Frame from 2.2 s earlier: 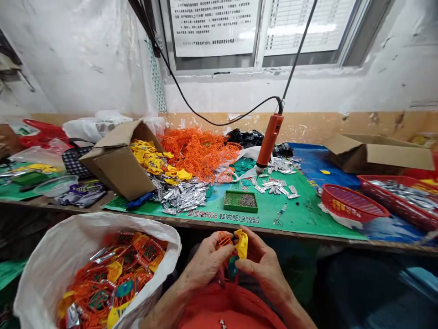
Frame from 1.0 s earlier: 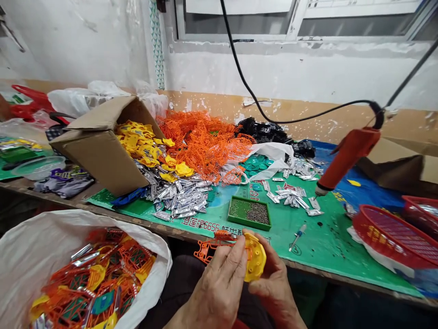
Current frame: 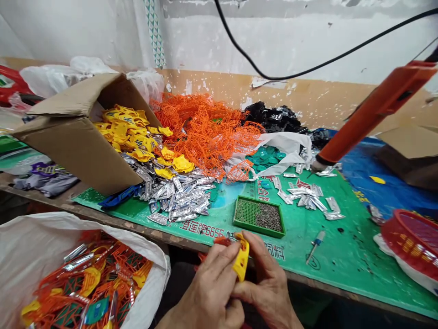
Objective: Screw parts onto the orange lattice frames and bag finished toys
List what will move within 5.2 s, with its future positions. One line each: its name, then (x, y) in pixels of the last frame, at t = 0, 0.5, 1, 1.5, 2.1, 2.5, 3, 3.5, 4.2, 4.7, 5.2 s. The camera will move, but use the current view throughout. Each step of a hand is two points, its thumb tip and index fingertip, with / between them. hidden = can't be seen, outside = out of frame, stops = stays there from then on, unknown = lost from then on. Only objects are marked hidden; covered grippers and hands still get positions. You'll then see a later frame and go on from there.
orange lattice toy car with yellow hood and teal roof: (229, 256) (216, 273) (224, 289) (225, 297) (228, 313) (227, 320) (230, 317) (226, 312) (238, 298) (237, 290) (233, 276)
left hand: (227, 287)/(249, 265) (217, 243)/(225, 248) (226, 250)/(230, 265) (229, 260)/(232, 272) (231, 269)/(235, 279) (228, 273)/(236, 281) (235, 273)/(237, 286) (240, 284)/(246, 282) (243, 266)/(248, 263) (247, 261)/(249, 266) (243, 248)/(244, 256)
right hand: (229, 290)/(243, 235) (220, 244)/(214, 227) (229, 246)/(217, 236) (232, 250)/(221, 241) (233, 284)/(233, 283) (230, 294)/(233, 289) (237, 279)/(232, 263) (240, 280)/(237, 259) (246, 265)/(236, 241) (265, 260)/(260, 233) unknown

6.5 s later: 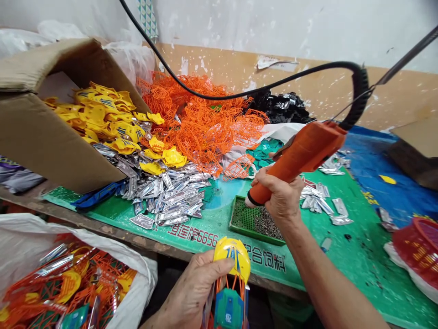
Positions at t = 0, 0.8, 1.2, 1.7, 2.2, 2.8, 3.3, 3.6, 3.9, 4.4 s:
orange lattice toy car with yellow hood and teal roof: (229, 291) (228, 287) (232, 291) (232, 300) (231, 303) (231, 309) (231, 312) (228, 311) (227, 305) (228, 300)
orange electric screwdriver: (296, 162) (306, 162) (362, 177) hidden hidden hidden (373, 258) (381, 259) outside (309, 164)
left hand: (236, 260)/(242, 262) (236, 252)/(239, 257) (241, 255)/(243, 263) (245, 256)/(246, 269) (245, 259)/(244, 272) (247, 262)/(246, 268) (246, 268)/(249, 270) (243, 271)/(245, 275) (239, 272)/(244, 275) (238, 265)/(243, 269)
right hand: (258, 174)/(263, 180) (263, 173)/(270, 175) (296, 186)/(312, 165) (284, 229)/(323, 187) (273, 237)/(310, 189) (268, 238)/(302, 191) (259, 241)/(270, 240) (256, 243)/(268, 242) (315, 206)/(331, 195) (264, 173)/(272, 178)

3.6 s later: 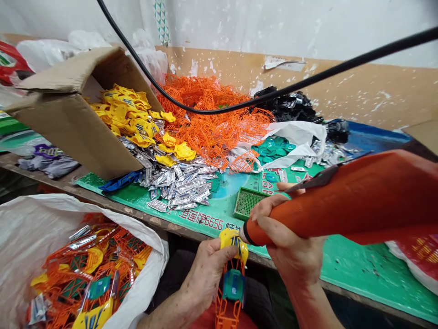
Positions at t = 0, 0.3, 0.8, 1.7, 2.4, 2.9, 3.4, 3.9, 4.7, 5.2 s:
orange lattice toy car with yellow hood and teal roof: (231, 277) (231, 272) (231, 268) (231, 262) stops
orange electric screwdriver: (342, 206) (382, 173) (303, 153) (292, 156) (351, 172) (342, 192) (337, 192) (339, 200) (306, 154) (297, 155)
left hand: (245, 245)/(247, 252) (242, 246)/(246, 252) (241, 241)/(246, 247) (237, 232)/(242, 238) (232, 230)/(233, 231) (232, 230)/(233, 233) (232, 231)/(234, 235) (233, 236)/(232, 240) (233, 236)/(237, 241) (235, 237)/(238, 244)
right hand: (257, 216)/(267, 214) (306, 183)/(320, 175) (266, 163)/(274, 167) (257, 167)/(262, 171) (296, 185)/(312, 162) (278, 206)/(300, 169) (273, 208)/(291, 179) (264, 213)/(284, 185) (268, 163)/(277, 166) (263, 165)/(269, 166)

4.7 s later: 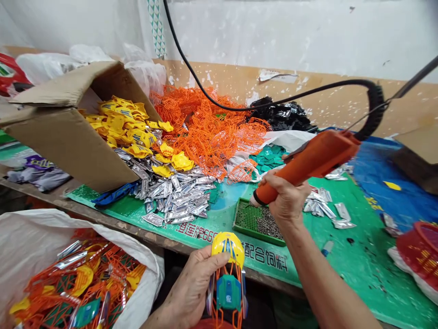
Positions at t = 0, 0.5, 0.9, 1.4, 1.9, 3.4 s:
orange lattice toy car with yellow hood and teal roof: (228, 281) (228, 283) (230, 281) (234, 281) (233, 286) (230, 293)
orange electric screwdriver: (305, 166) (296, 167) (293, 167) (318, 164) (348, 215) (353, 226)
right hand: (267, 175)/(275, 178) (261, 176)/(267, 178) (259, 177)/(264, 179) (276, 174)/(284, 172) (293, 228)/(317, 197) (263, 238)/(277, 214)

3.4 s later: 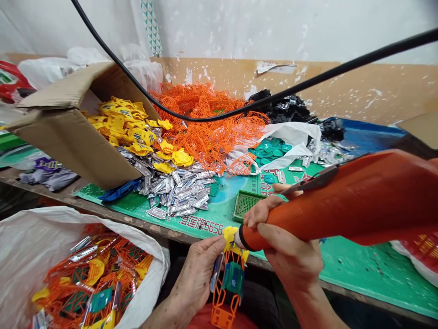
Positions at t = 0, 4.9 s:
orange lattice toy car with yellow hood and teal roof: (230, 276) (100, 259)
orange electric screwdriver: (339, 205) outside
left hand: (232, 239)/(236, 242) (233, 186)/(225, 204)
right hand: (257, 222)/(270, 199) (263, 179)/(265, 175)

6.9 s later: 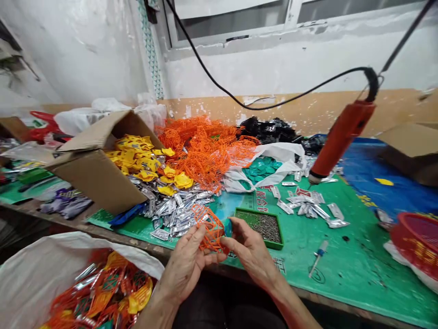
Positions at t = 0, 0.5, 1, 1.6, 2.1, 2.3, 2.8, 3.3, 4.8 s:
orange electric screwdriver: (340, 141) (340, 141) (340, 141) (340, 141) (340, 141) (340, 141) (340, 141) (340, 141) (273, 170)
orange lattice frame: (210, 229) (212, 238) (214, 241) (214, 241) (214, 242) (214, 243) (215, 244) (228, 252) (229, 251)
teal plastic roof piece: (228, 228) (227, 237) (223, 241) (224, 245) (224, 246) (225, 247) (223, 247) (230, 251) (231, 248)
left hand: (209, 225)/(213, 225) (213, 228)/(221, 226) (215, 233)/(222, 230) (221, 241)/(223, 234) (222, 245)/(225, 238) (217, 240)/(225, 237) (230, 249)/(230, 237) (239, 253)/(235, 242) (236, 250)/(235, 241)
right hand: (223, 238)/(223, 225) (227, 246)/(223, 225) (225, 251)/(221, 234) (229, 253)/(225, 239) (228, 255)/(226, 242) (228, 254)/(225, 243) (227, 253)/(225, 239) unknown

